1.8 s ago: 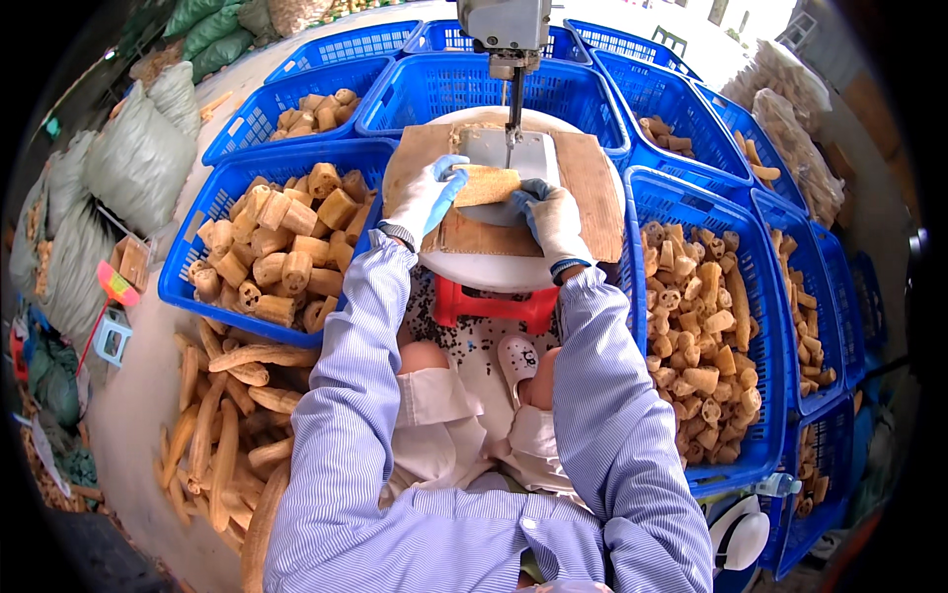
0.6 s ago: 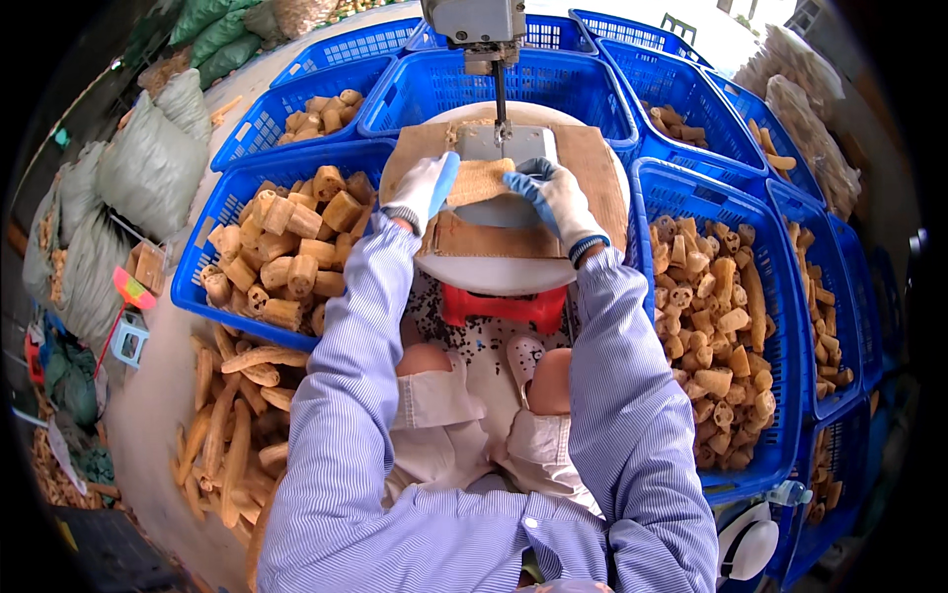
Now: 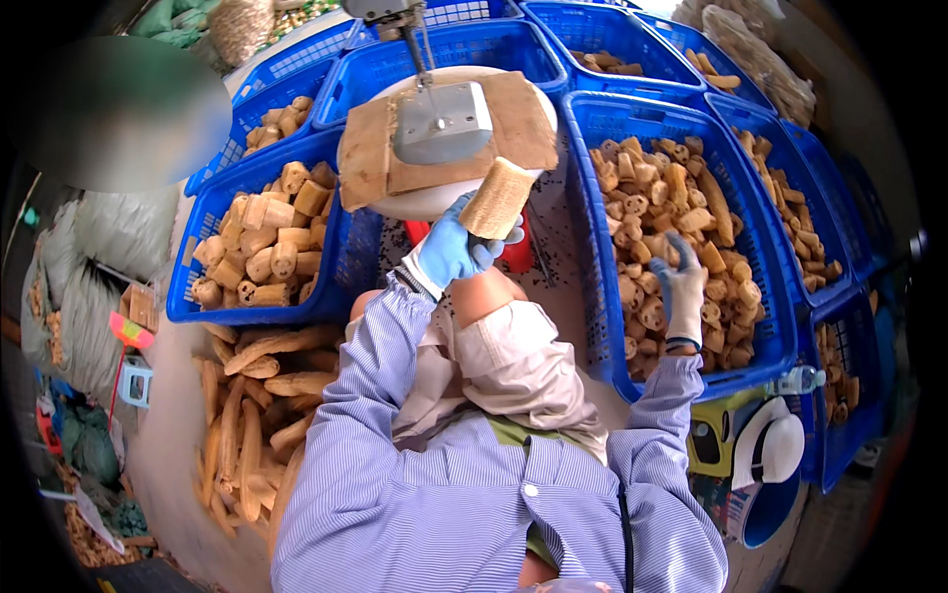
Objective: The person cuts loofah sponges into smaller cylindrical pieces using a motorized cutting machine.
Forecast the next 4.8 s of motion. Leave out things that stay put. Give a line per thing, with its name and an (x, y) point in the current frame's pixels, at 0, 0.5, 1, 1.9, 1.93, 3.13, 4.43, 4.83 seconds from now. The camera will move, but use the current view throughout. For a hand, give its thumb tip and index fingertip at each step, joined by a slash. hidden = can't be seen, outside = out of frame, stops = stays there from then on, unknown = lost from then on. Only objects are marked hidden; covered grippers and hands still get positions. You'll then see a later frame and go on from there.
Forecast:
short pale loofah piece: (498, 199) (613, 277) (890, 206) hidden hidden hidden hidden hidden
long tapered yellow loofah: (301, 384) hidden hidden (300, 386) (300, 387) (486, 147) (519, 108) (541, 120)
left hand: (477, 193)/(516, 210) (572, 243)/(586, 240) (325, 247)/(333, 226) (354, 362)/(350, 367) (355, 361)/(353, 364) (401, 198)/(368, 171) (426, 129)/(428, 128) (419, 147)/(418, 145)
right hand: (653, 255)/(666, 235) (620, 307)/(645, 242) (810, 273)/(827, 265) (607, 273)/(613, 252) (601, 272)/(606, 250) (533, 159)/(489, 120) (466, 132)/(479, 106) (484, 141)/(482, 106)

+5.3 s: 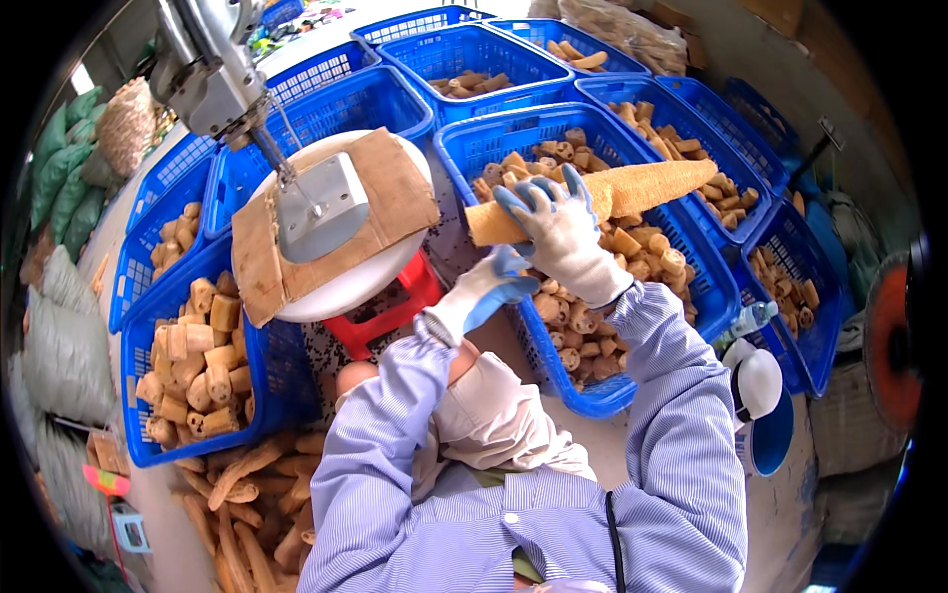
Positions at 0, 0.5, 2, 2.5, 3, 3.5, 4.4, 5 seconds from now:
long tapered yellow loofah: (590, 197) (454, 232) (431, 183) (349, 214) (326, 219) (328, 207) (352, 188) (314, 250)
thick yellow loofah section: hidden hidden hidden hidden hidden hidden (277, 243) (291, 367)
left hand: (529, 274)/(525, 253) (367, 277)/(358, 254) (405, 280)/(383, 274) (497, 329)/(494, 323) (260, 265)/(218, 260) (251, 248)/(246, 239) (234, 234)/(238, 229) (262, 294)/(261, 272)
right hand: (515, 247)/(494, 193) (489, 249)/(462, 184) (467, 203)/(459, 139) (368, 227)/(358, 182) (357, 227)/(341, 182) (366, 213)/(339, 177) (348, 210)/(352, 181) (367, 217)/(344, 193)

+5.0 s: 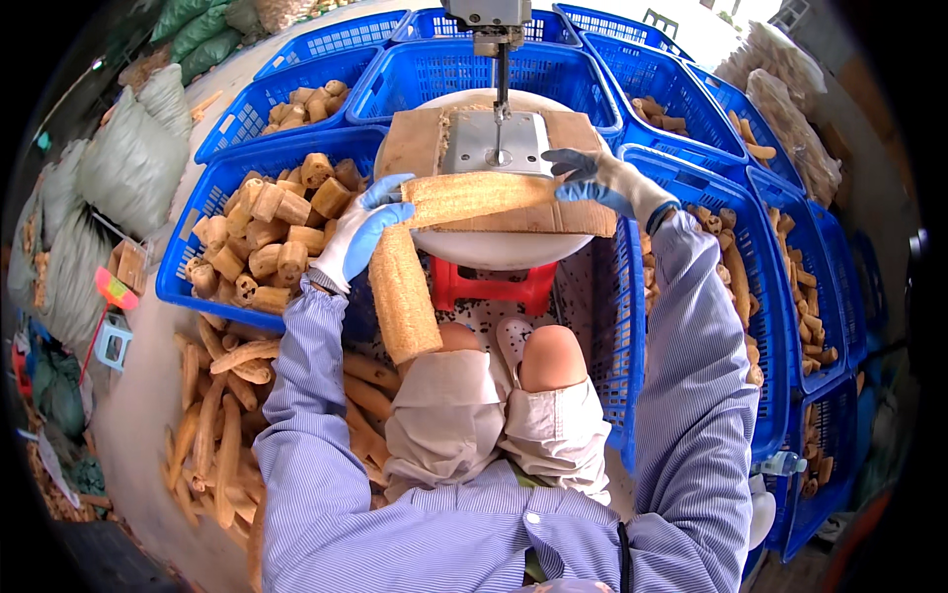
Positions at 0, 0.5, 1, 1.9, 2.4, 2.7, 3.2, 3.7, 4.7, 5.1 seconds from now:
long tapered yellow loofah: (486, 194) (454, 175) (451, 159) (367, 48) hidden hidden hidden hidden hidden hidden
long brownish loofah: (247, 353) (247, 353) (247, 353) (247, 353) (247, 353) (247, 353) (224, 355) (121, 406) (596, 196) (579, 191)
thick yellow loofah section: (401, 294) (387, 254) (389, 231) (304, 20) hidden hidden hidden hidden hidden hidden
left hand: (412, 207)/(417, 184) (386, 179)/(396, 166) (387, 161)/(398, 153) (322, 38)/(284, 40) (322, 276)/(284, 264) (324, 361)/(314, 362) (297, 353)/(290, 349) (258, 424)/(270, 395) (470, 230)/(468, 194) (467, 197)/(472, 178)
right hand: (553, 192)/(536, 156) (516, 186)/(522, 159) (512, 168)/(524, 150) (605, 215)/(607, 198) (679, 279)/(693, 272) (700, 336)/(714, 314) (697, 341)/(698, 342) (559, 329)/(564, 284) (615, 190)/(611, 185) (550, 227)/(552, 167)

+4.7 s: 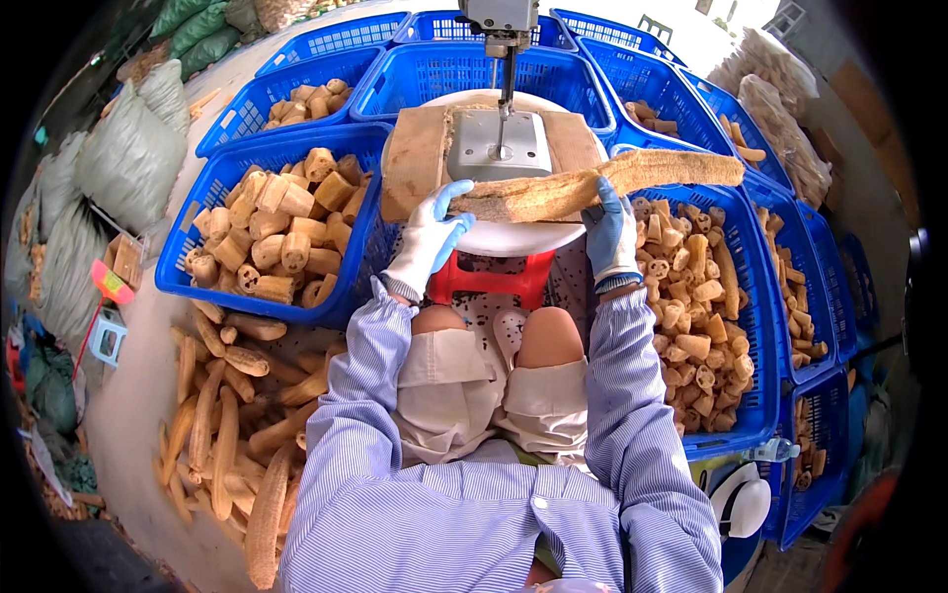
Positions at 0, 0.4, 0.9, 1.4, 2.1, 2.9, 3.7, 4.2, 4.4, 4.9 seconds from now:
long brownish loofah: (592, 182) (577, 177) (568, 160) (572, 139) (771, 243) (544, 168) (532, 139) (536, 163) (515, 176) (494, 166)
thick brownish loofah section: hidden hidden hidden hidden hidden hidden hidden (472, 227) (485, 248) (417, 241)
left hand: (473, 217)/(472, 184) (470, 187)/(475, 171) (480, 180)/(474, 146) (469, 142)/(462, 116) (656, 253)/(648, 221) (456, 176)/(455, 148) (444, 140)/(450, 127) (481, 169)/(475, 136) (503, 197)/(497, 168) (427, 198)/(421, 158)
right hand: (609, 182)/(605, 178) (548, 217)/(550, 162) (522, 192)/(524, 145) (521, 156)/(524, 122) (693, 259)/(695, 203) (526, 188)/(526, 153) (525, 161)/(527, 141) (536, 195)/(528, 163) (533, 212)/(518, 166) (533, 192)/(535, 157)

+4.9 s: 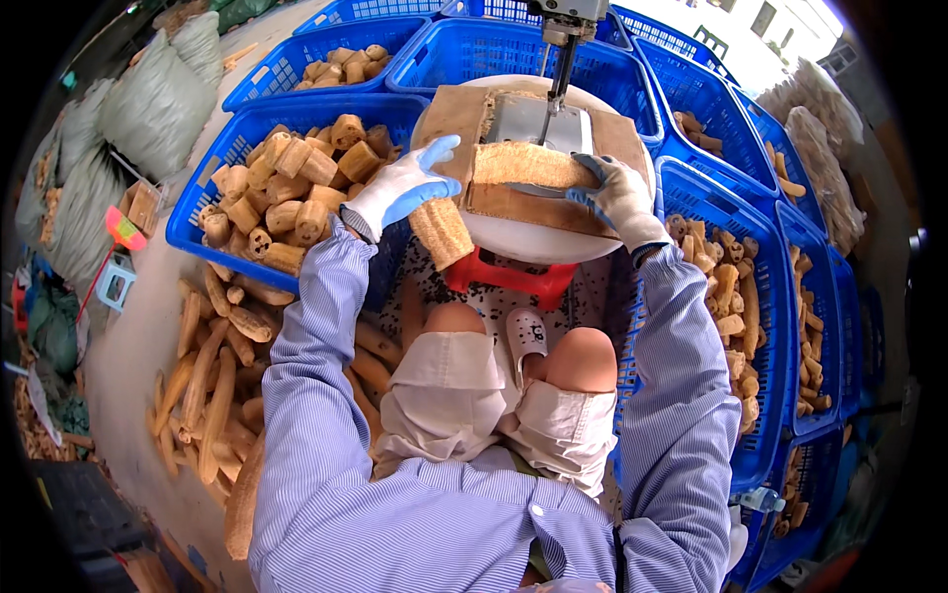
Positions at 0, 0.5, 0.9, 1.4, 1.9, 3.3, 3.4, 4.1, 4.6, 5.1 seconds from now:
long brownish loofah: (536, 166) (531, 158) (522, 136) (470, 158) (515, 192) (459, 115) (460, 114) (450, 97) (649, 238) (687, 293)
thick brownish loofah section: (440, 231) (468, 209) (472, 187) (452, 257) (494, 298) (479, 166) (479, 165) (461, 141) (600, 342) (659, 363)
narrow loofah end section: hidden hidden hidden (588, 216) (543, 221) (525, 156) (526, 156) (509, 134) (674, 313) (777, 363)
left hand: (456, 187)/(456, 141) (492, 162)/(483, 139) (486, 138)/(477, 130) (443, 189)/(460, 176) (479, 231)/(499, 212) (464, 149)/(459, 133) (470, 150)/(461, 132) (433, 122)/(453, 118) (615, 265)/(634, 272) (672, 318)/(671, 303)
right hand: (571, 196)/(578, 158) (567, 184)/(576, 154) (571, 157)/(580, 144) (582, 215)/(584, 193) (520, 236)/(530, 197) (546, 168)/(553, 159) (546, 168)/(554, 159) (559, 145)/(563, 145) (705, 358)/(708, 348) (780, 388)/(777, 381)

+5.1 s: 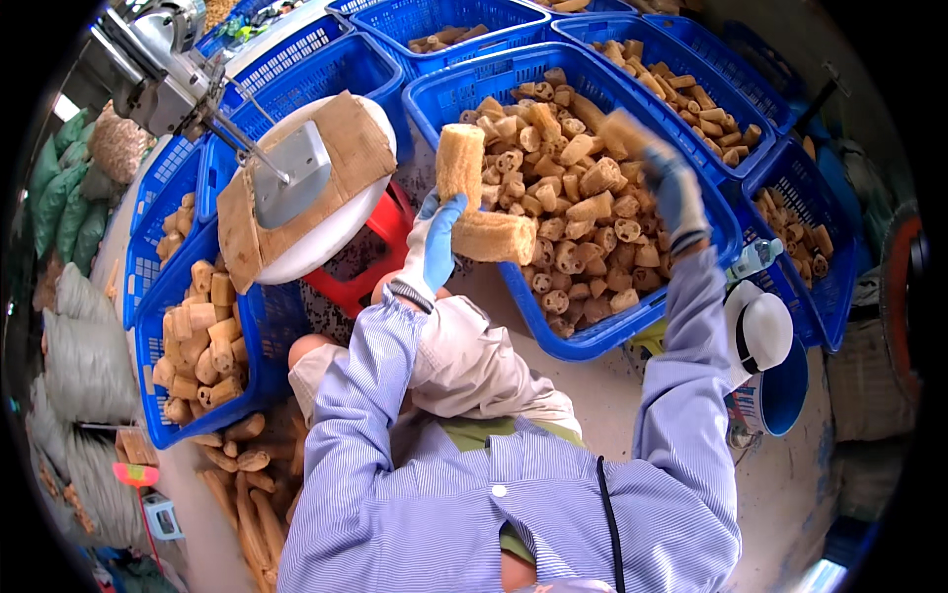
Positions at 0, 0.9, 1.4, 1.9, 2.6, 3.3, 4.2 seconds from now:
long brownish loofah: (459, 166) (479, 209) outside hidden hidden hidden hidden
curved loofah with dark tip: hidden hidden hidden (302, 447) (251, 432) (303, 247) (304, 170)
thick brownish loofah section: (493, 237) (501, 251) outside hidden hidden hidden hidden
left hand: (458, 196)/(460, 185) (471, 255)/(449, 208) (267, 359)/(242, 345) (311, 435)/(324, 433) (279, 400)/(280, 371) (234, 290)/(207, 270) (245, 186)/(232, 180)
right hand: (652, 152)/(648, 150) (496, 234)/(505, 166) outside (493, 156)/(495, 147) (320, 384)/(258, 335) (354, 103)/(375, 78) (324, 183)/(307, 149)

